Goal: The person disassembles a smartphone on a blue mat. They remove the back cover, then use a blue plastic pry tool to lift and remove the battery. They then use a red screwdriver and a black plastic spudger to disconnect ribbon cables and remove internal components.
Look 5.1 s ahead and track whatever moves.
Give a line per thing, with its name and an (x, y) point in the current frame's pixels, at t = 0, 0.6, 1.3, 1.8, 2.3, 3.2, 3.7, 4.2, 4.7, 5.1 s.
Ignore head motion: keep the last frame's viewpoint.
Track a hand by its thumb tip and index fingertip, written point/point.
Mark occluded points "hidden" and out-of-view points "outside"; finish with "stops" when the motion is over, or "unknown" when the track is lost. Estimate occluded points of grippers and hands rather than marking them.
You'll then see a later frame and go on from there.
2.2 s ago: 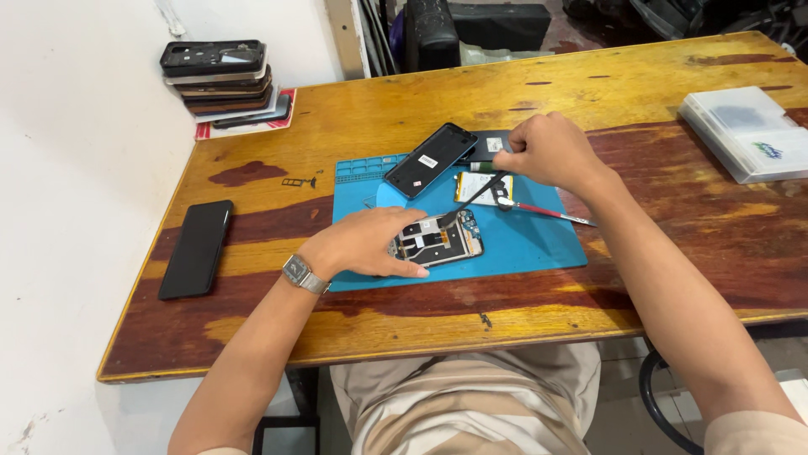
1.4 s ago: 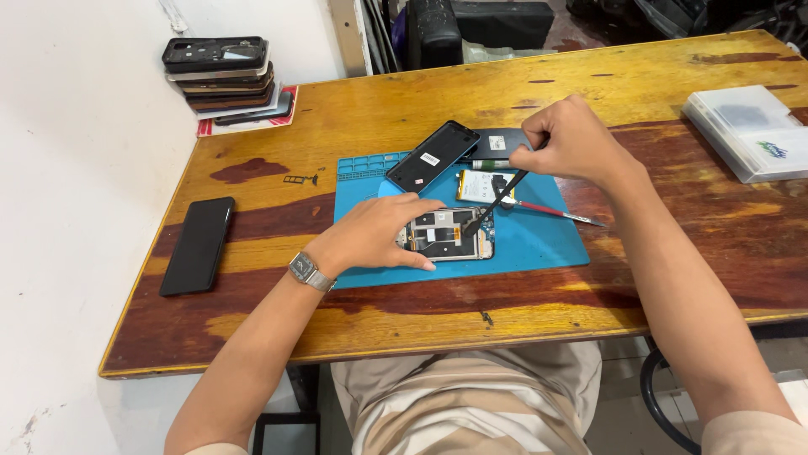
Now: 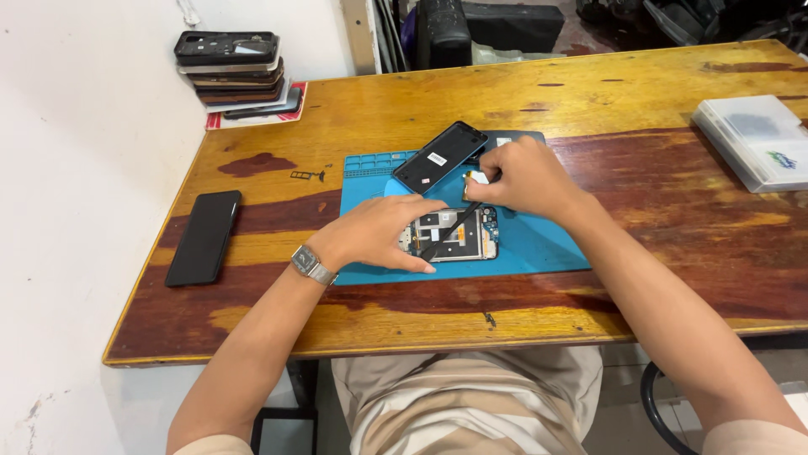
black cleaning brush: (465, 215) (485, 210) (501, 200) (501, 202) (466, 209) (493, 186) (492, 183) (493, 163) (500, 153) (497, 163)
right hand: (472, 186)/(498, 183) (494, 183)/(522, 179) (506, 171)/(540, 167) (505, 177)/(531, 172) (456, 189)/(481, 168) (485, 159)/(490, 178) (485, 160)/(490, 175) (489, 140)/(494, 153) (494, 129)/(498, 145) (488, 139)/(495, 156)

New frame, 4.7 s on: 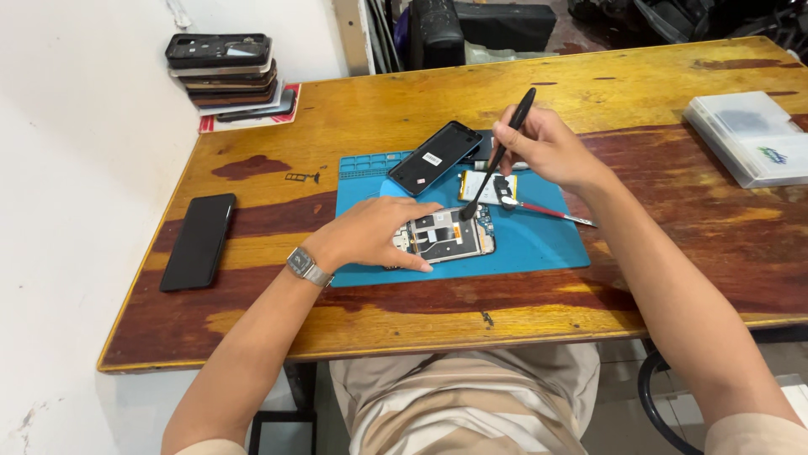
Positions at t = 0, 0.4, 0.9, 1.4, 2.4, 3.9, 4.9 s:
black cleaning brush: (500, 153) (497, 163) (495, 176) (493, 182) (459, 199) (469, 194) (474, 190)
right hand: (494, 128)/(498, 145) (489, 138)/(495, 155) (483, 157)/(488, 172) (483, 163)/(488, 177) (458, 182)/(455, 191) (467, 177)/(467, 188) (467, 178)/(472, 187)

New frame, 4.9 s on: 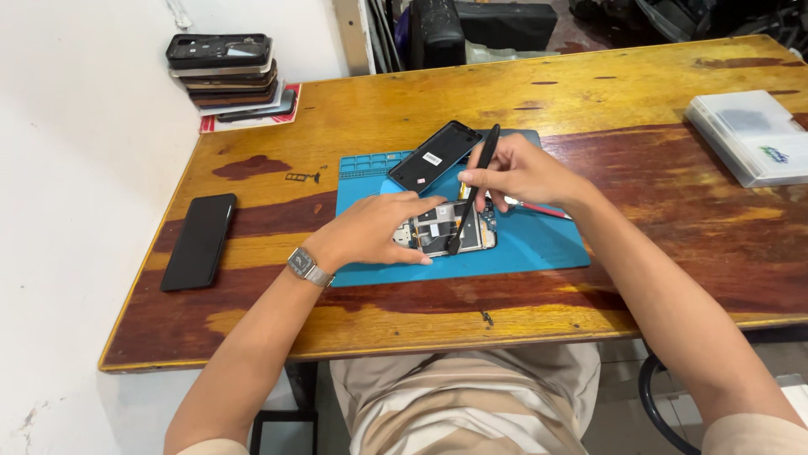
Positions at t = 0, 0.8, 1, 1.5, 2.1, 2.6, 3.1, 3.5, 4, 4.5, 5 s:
black cleaning brush: (473, 190) (537, 183) (535, 187) (536, 186) (551, 124) (495, 154) (492, 184) (493, 176) (503, 152) (499, 171) (461, 179)
right hand: (466, 177)/(471, 187) (495, 218)/(490, 201) (495, 221)/(493, 206) (495, 221)/(493, 204) (575, 71)/(549, 103) (499, 114)/(495, 142) (486, 149)/(492, 175) (489, 142)/(491, 164) (506, 115)/(508, 141) (492, 138)/(499, 157) (471, 151)/(468, 166)

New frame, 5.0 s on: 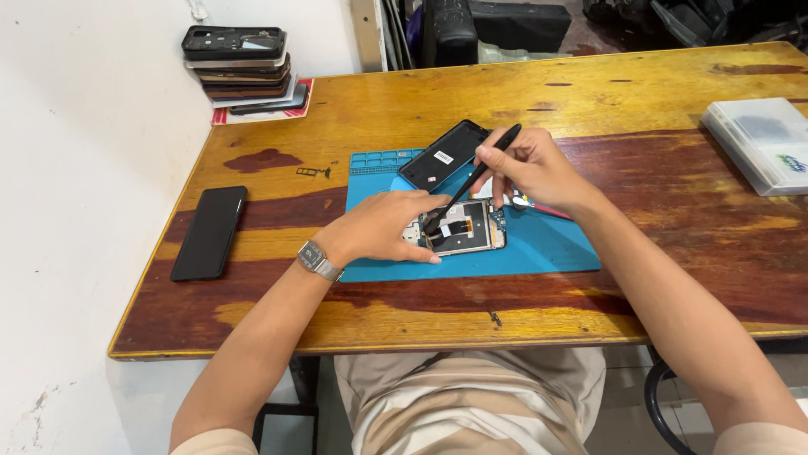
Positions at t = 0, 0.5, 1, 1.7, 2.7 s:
black cleaning brush: (473, 178) (478, 173) (520, 163) (478, 197) (472, 202)
left hand: (435, 266)/(447, 197) (434, 266)/(445, 195) (436, 267)/(448, 202) (436, 268)/(455, 201) (419, 247)/(453, 202)
right hand: (484, 150)/(480, 166) (493, 147)/(486, 163) (521, 126)/(525, 148) (482, 163)/(482, 181) (475, 171)/(478, 190)

